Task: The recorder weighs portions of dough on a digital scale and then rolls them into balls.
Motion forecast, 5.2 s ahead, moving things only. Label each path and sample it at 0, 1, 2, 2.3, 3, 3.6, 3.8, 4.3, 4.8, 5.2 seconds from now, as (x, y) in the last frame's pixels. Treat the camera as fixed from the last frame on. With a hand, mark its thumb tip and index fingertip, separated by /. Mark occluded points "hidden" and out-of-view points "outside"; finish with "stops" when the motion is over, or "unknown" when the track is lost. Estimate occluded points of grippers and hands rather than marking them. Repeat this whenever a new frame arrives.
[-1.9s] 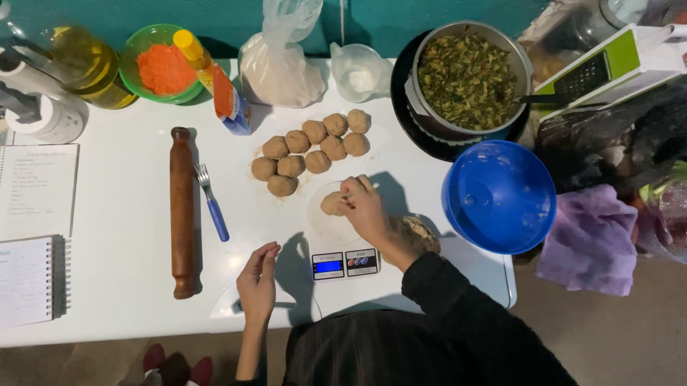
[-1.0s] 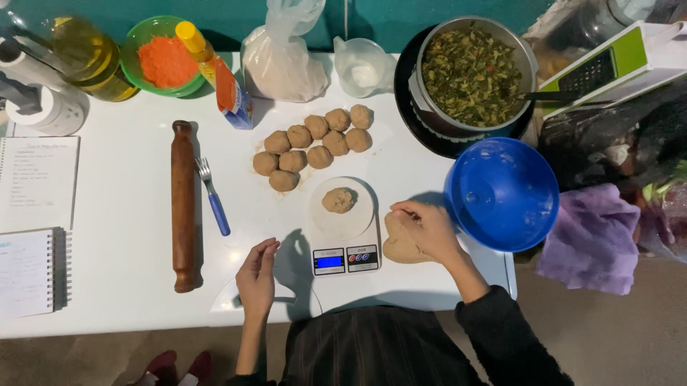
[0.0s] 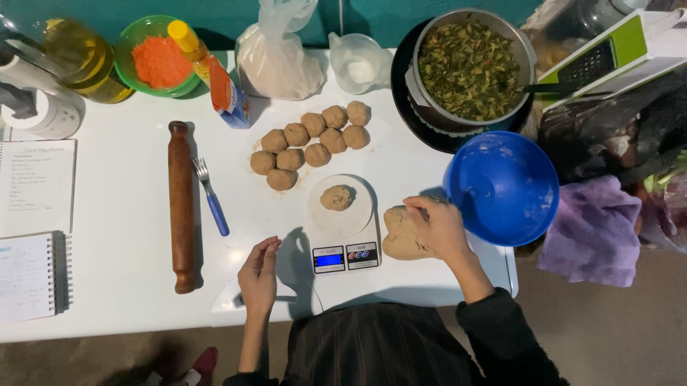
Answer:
large lump of brown dough: (404, 237) (404, 237) (404, 237) (404, 237) (404, 237) (404, 237) (404, 237) (404, 237) (403, 259) (416, 260)
brown dough ball: (337, 197) (332, 227) (321, 230) (357, 228) (346, 230) (377, 139) stops
left hand: (271, 247)/(276, 240) (313, 201)/(330, 224) (337, 225)/(331, 228) (304, 214)/(361, 191) (323, 218)/(350, 223) (311, 226)/(329, 220) (301, 225)/(320, 223) (315, 228)/(330, 227) (366, 262)/(361, 231) (415, 265)/(401, 217)
right hand: (408, 208)/(407, 201) (346, 226)/(349, 200) (365, 243)/(352, 245) (337, 223)/(348, 188) (379, 230)/(378, 208) (372, 147)/(381, 125) (378, 142)/(385, 129) (373, 189)/(379, 174) (380, 220)/(393, 221) (410, 207)/(416, 220)

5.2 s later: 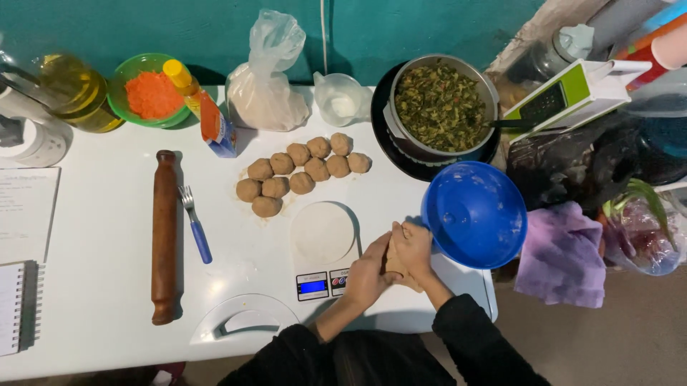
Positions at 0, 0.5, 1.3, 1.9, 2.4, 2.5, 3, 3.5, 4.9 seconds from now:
large lump of brown dough: (399, 264) (403, 262) (407, 255) (412, 249) (412, 249) (389, 255) (392, 265) (404, 257) (404, 257)
brown dough ball: hidden hidden (346, 229) (331, 219) (326, 222) stops
left hand: (400, 279)/(386, 232) (388, 262)/(388, 231) (324, 207)/(351, 237) (296, 233)/(287, 219) (303, 245)/(299, 229) (309, 249)/(304, 234) (397, 297)/(381, 248) (358, 256)/(362, 250) (241, 269)/(252, 265)
right hand: (395, 223)/(400, 236) (400, 233)/(394, 240) (382, 245)/(374, 239) (313, 213)/(320, 213) (362, 214)/(364, 200) (376, 220)/(389, 208) (380, 213)/(388, 227) (406, 190)/(380, 190) (386, 221)/(385, 214)

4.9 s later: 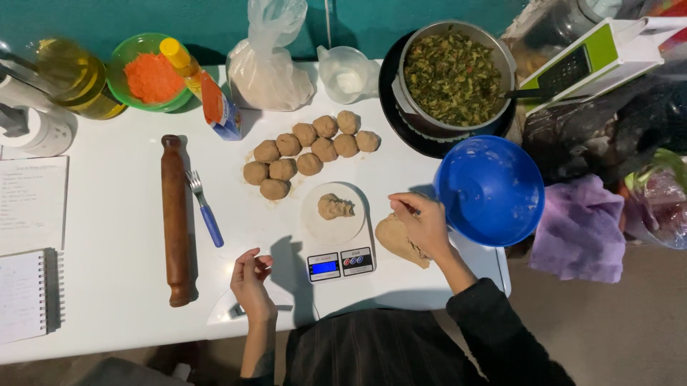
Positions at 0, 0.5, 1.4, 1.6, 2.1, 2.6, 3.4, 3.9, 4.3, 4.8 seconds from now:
brown dough ball: (335, 207) (335, 207) (339, 235) (327, 218) (378, 200) (321, 226) (331, 231) (317, 237) (327, 234) (373, 257)
left hand: (249, 256)/(259, 252) (249, 257)/(259, 252) (337, 222)/(346, 220) (317, 205)/(329, 222) (308, 222)/(321, 222) (344, 216)/(340, 222) (364, 255)/(350, 222) (289, 221)/(316, 224) (310, 219)/(325, 215) (319, 223)/(326, 220)
right hand: (393, 205)/(392, 199) (388, 206)/(387, 200) (334, 232)/(328, 221) (366, 219)/(353, 195) (352, 195)/(364, 210) (360, 234)/(364, 209) (386, 218)/(331, 245) (414, 232)/(413, 216) (416, 226)/(417, 217) (383, 207)/(381, 206)

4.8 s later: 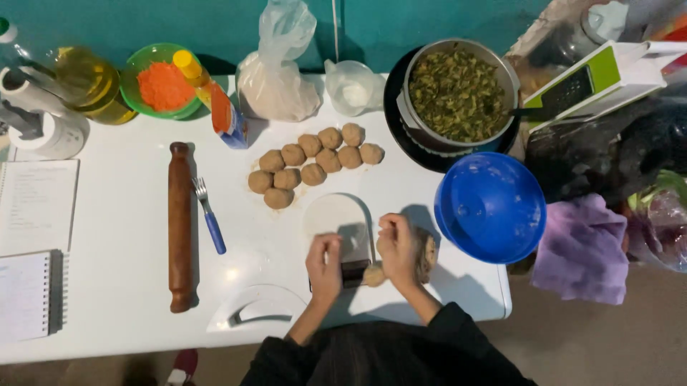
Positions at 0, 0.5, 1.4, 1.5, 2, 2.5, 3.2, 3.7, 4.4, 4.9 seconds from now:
large lump of brown dough: (421, 254) (421, 254) (421, 254) (421, 254) (421, 254) (421, 254) (421, 254) (421, 254) (397, 265) (388, 267)
brown dough ball: (374, 276) (400, 320) (360, 239) (353, 235) (321, 257) (340, 243) (378, 145) (366, 144) (369, 150) (369, 150)
left hand: (322, 240)/(328, 238) (396, 317)/(410, 310) (352, 247)/(339, 227) (345, 248)/(333, 219) (326, 237)/(334, 250) (284, 227)/(334, 216) (307, 249)/(323, 248) (312, 248)/(327, 249) (335, 265)/(345, 265) (360, 296)/(364, 286)
right hand: (384, 226)/(382, 225) (397, 226)/(393, 226) (362, 216)/(353, 236) (367, 204)/(350, 223) (351, 242)/(357, 216) (318, 236)/(329, 225) (368, 155)/(376, 135) (366, 152)/(366, 134) (389, 283)/(404, 245) (384, 276)/(382, 245)

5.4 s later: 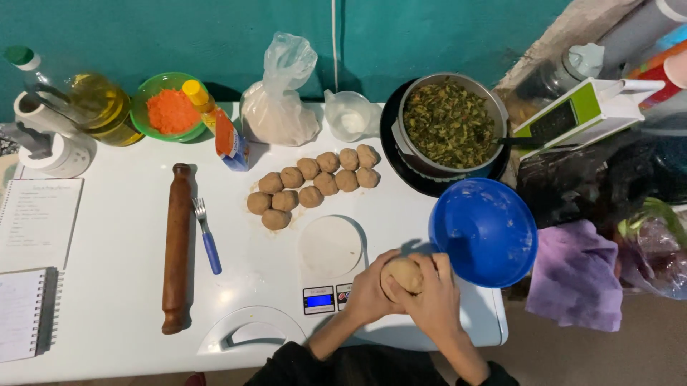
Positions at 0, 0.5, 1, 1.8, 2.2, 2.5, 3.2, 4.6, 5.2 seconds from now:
brown dough ball: hidden hidden (429, 244) (371, 258) (371, 236) (324, 233) (350, 234) (337, 225) (337, 225)
left hand: (415, 312)/(398, 254) (421, 312)/(413, 275) (409, 285)/(402, 262) (322, 268)/(292, 257) (325, 255)/(297, 236) (337, 236)/(337, 228) (315, 237)/(344, 235) (272, 241)/(281, 233) (259, 254)/(266, 246)
right hand: (392, 282)/(413, 257) (384, 269)/(396, 270) (456, 218)/(435, 236) (363, 237)/(359, 247) (370, 217)/(360, 223) (372, 222)/(334, 236) (332, 218)/(339, 231) (388, 230)/(387, 225) (397, 226)/(394, 222)

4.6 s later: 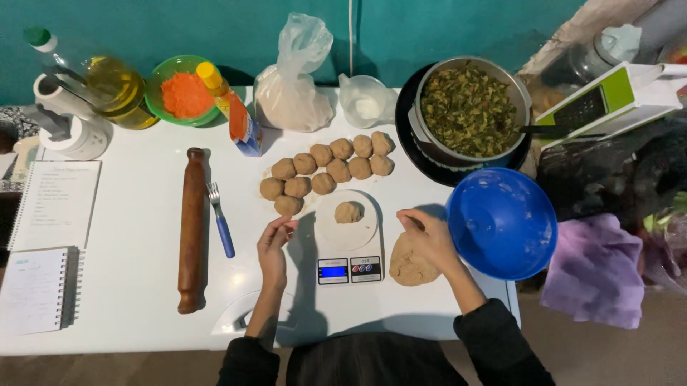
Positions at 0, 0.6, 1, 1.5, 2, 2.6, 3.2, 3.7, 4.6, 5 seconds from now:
brown dough ball: (349, 212) (349, 212) (349, 212) (349, 212) (349, 212) (349, 212) (349, 212) (349, 212) (343, 232) (377, 217)
left hand: (284, 226)/(292, 218) (271, 238)/(278, 231) (274, 234)/(282, 227) (387, 279)/(376, 243) (406, 287)/(402, 273) (345, 285)/(349, 277) (277, 267)/(284, 263) (280, 265)/(286, 261) (339, 211)/(343, 232) (320, 220)/(348, 205)
right hand: (400, 218)/(399, 213) (410, 214)/(407, 210) (387, 220)/(386, 212) (392, 271)/(393, 267) (356, 214)/(358, 191) (361, 219)/(361, 197) (431, 237)/(421, 243) (414, 230)/(410, 231) (368, 228)/(363, 215) (355, 206)/(363, 205)

